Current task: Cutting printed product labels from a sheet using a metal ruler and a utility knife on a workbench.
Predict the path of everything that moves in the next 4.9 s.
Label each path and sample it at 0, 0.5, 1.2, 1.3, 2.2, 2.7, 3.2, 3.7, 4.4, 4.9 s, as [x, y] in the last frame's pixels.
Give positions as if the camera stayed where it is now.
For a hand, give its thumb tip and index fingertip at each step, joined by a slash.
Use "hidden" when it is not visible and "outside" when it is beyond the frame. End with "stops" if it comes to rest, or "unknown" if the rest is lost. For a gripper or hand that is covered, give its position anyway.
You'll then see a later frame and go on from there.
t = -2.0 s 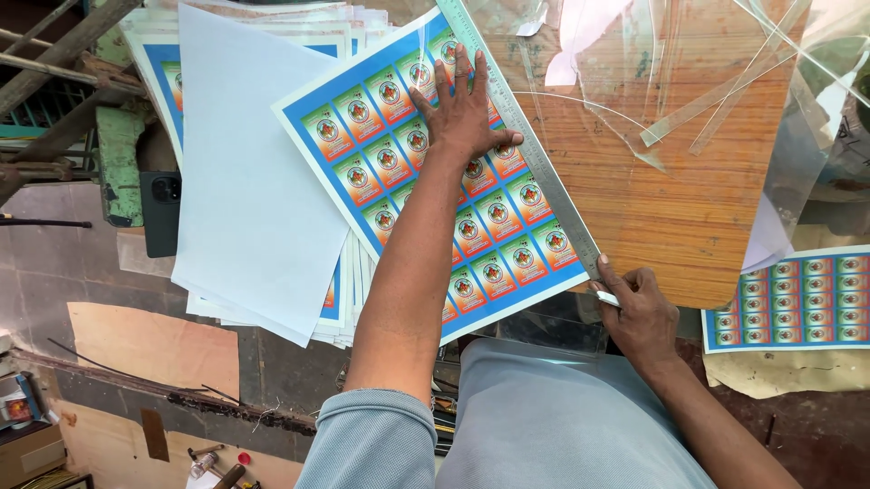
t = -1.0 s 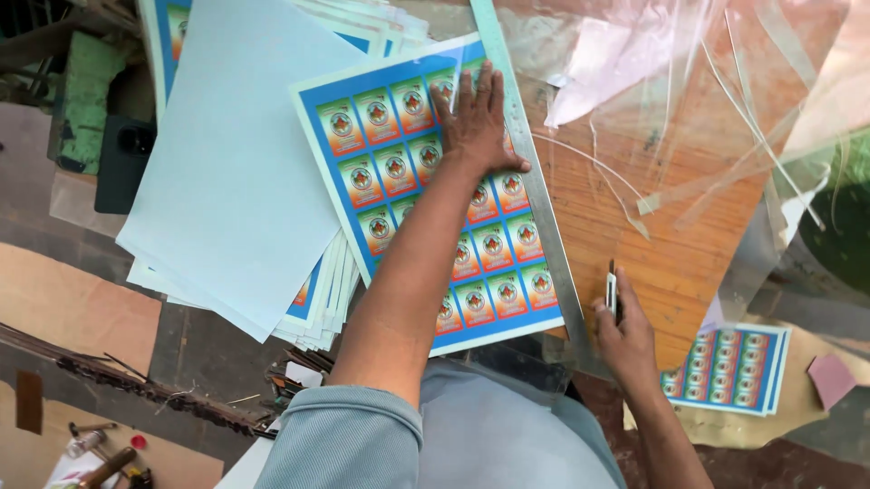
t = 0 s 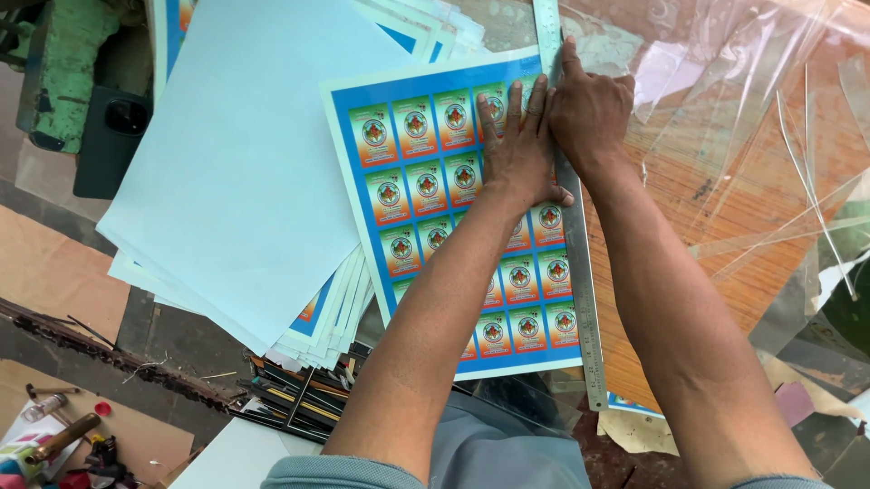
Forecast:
blue sheet of orange-green labels: [458, 217] [460, 214] [486, 207] [486, 206] [499, 221] [499, 205] [408, 225] [386, 242] [352, 232] [352, 202]
metal ruler: [572, 211] [591, 226] [630, 268] [633, 266] [620, 264] stops
white utility knife: hidden hidden hidden hidden [651, 363] [691, 252] [676, 253] stops
left hand: [569, 213]/[551, 89] [565, 204]/[559, 89] [581, 212]/[571, 92] [582, 211]/[572, 92] [536, 239]/[514, 165] [424, 211]/[368, 175] [308, 217]/[295, 215] [281, 232]/[272, 231] [245, 248]/[241, 247] [253, 250]/[258, 243]
right hand: [558, 87]/[572, 40] [580, 140]/[586, 96] [607, 357]/[620, 321] [613, 381]/[626, 345] [647, 374]/[675, 360] [632, 280]/[656, 276] [742, 290]/[744, 300] [717, 283]/[749, 277] [649, 248]/[683, 246] [742, 287]/[752, 299]

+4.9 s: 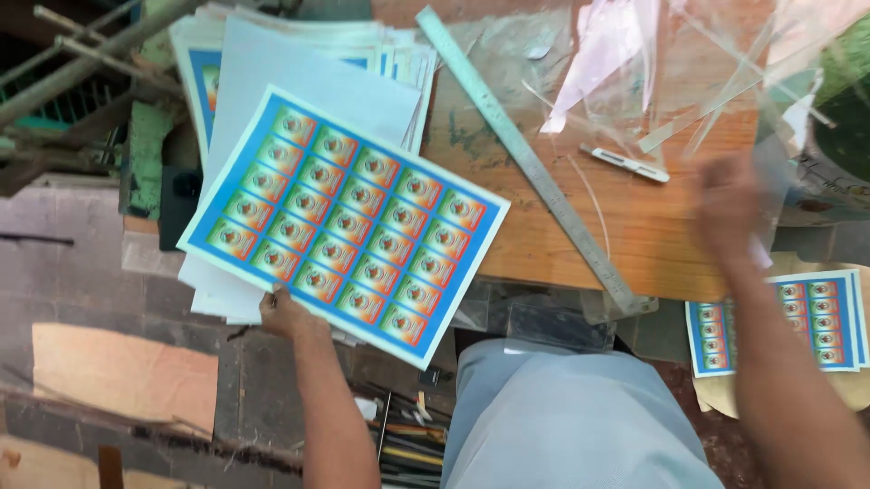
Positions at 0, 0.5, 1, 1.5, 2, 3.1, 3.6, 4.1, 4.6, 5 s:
blue sheet of orange-green labels: [348, 224] [352, 200] [377, 204] [318, 188] [853, 230] outside outside outside outside outside
thin clear offcut strip: hidden hidden [583, 302] [670, 303] hidden hidden [574, 446] [710, 398] [709, 411] [668, 421]
left hand: [277, 283]/[280, 278] [291, 273]/[294, 268] [313, 281]/[315, 271] [292, 292]/[294, 281] [855, 223]/[801, 224] outside outside outside outside outside
right hand: [695, 171]/[709, 177] [743, 242]/[749, 248] [585, 322]/[602, 314] [566, 304]/[574, 286] [818, 378]/[813, 339] [604, 415]/[612, 422] [589, 460]/[590, 429] [685, 410]/[681, 406] [699, 429]/[714, 433] [674, 434]/[687, 443]

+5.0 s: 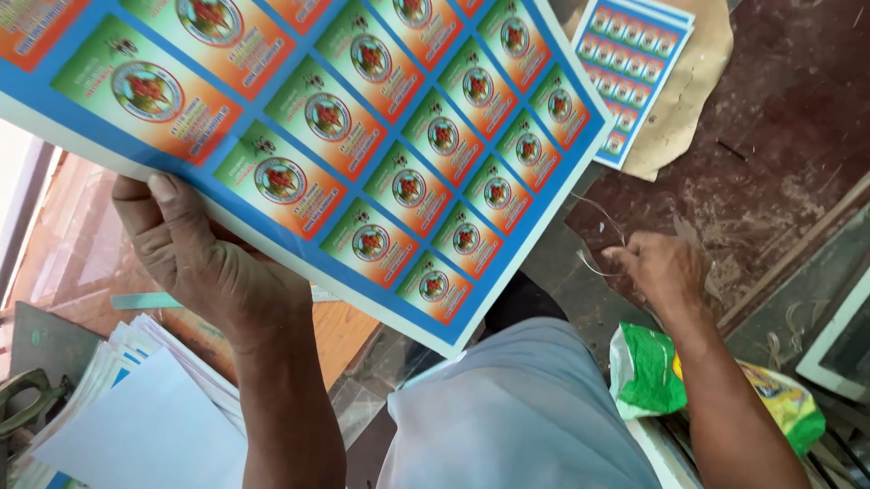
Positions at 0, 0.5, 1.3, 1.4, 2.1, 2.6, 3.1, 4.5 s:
blue sheet of orange-green labels: [347, 102] [339, 100] [341, 103] [341, 102] [333, 102] [338, 101] [312, 164] [462, 52]
thin clear offcut strip: [595, 251] [601, 203] [617, 201] [619, 197] [597, 259] [619, 194] hidden hidden
left hand: [154, 186]/[170, 166] [143, 184]/[157, 163] [136, 175]/[155, 162] [133, 175]/[152, 162] [124, 182]/[142, 165] [105, 185]/[128, 167] [15, 255]/[25, 221] [283, 77]/[277, 63]
right hand: [606, 256]/[629, 241] [617, 232]/[622, 209] [611, 231]/[636, 206] [625, 216]/[641, 211] [632, 263]/[675, 162] [608, 227]/[622, 211] [469, 245]/[473, 230] [583, 192]/[570, 163]

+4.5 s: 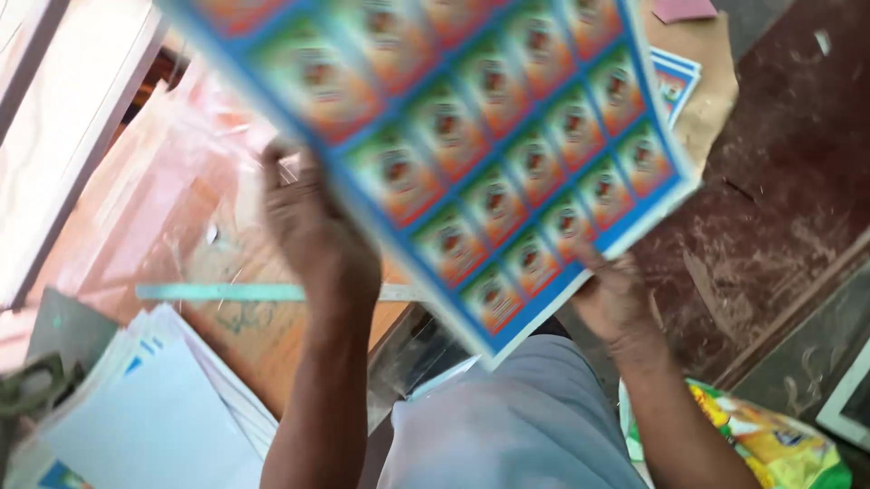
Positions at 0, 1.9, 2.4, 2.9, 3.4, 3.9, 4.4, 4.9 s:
blue sheet of orange-green labels: [469, 122] [600, 157] stops
blank white sheet: [150, 421] [150, 421] [150, 421] [150, 421] outside [256, 435] [382, 274] [687, 13]
right hand: [583, 248]/[574, 216] [596, 195]/[618, 211] [562, 319]/[571, 307] [465, 196]/[461, 189] [204, 398]/[193, 363] [270, 372]/[280, 342] [485, 158]/[491, 146] [858, 69]/outside

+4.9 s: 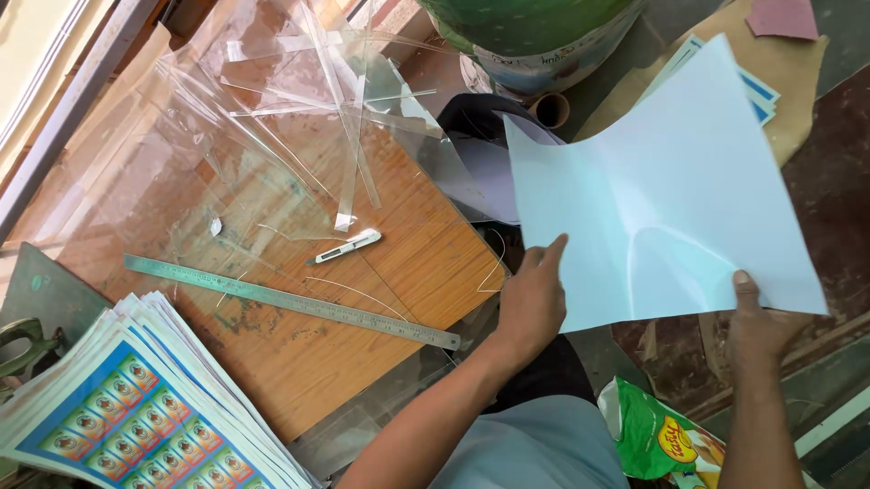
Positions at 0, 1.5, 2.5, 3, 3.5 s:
metal ruler: [292, 302] [288, 274] [250, 289] stops
blue sheet of orange-green labels: [150, 435] [201, 434] [234, 451] [221, 436] outside
left hand: [557, 281]/[549, 226] [270, 422]/[206, 439] outside outside outside
right hand: [738, 274]/[759, 262] [389, 321]/[389, 300] [182, 359]/[159, 331] [198, 343]/[205, 334] [151, 478]/[145, 482]

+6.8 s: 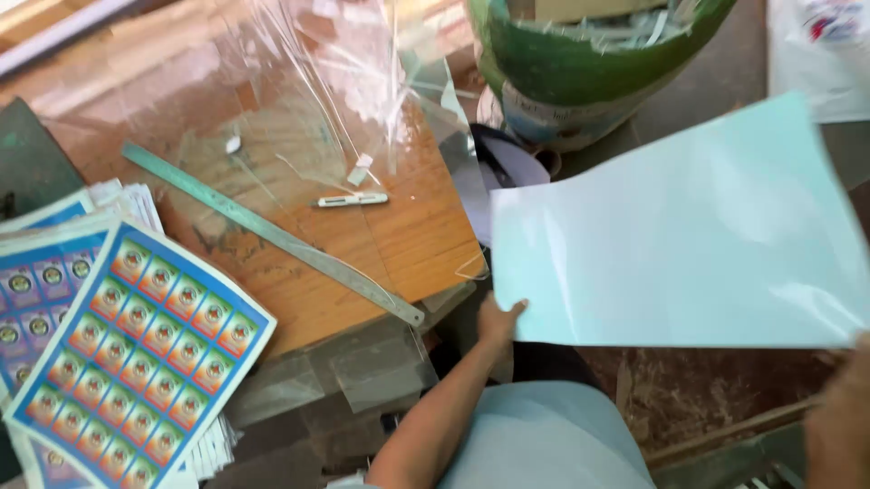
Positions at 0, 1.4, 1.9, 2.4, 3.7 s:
metal ruler: [272, 234] [272, 234] [272, 234] [224, 217] [164, 298]
blue sheet of orange-green labels: [139, 360] [139, 360] [139, 360] [85, 378] outside
blank white sheet: [673, 244] [474, 180] [474, 180] [474, 180] hidden
left hand: [529, 297]/[517, 289] [475, 252]/[436, 248] [423, 339]/[422, 329] [219, 347]/[196, 322] outside

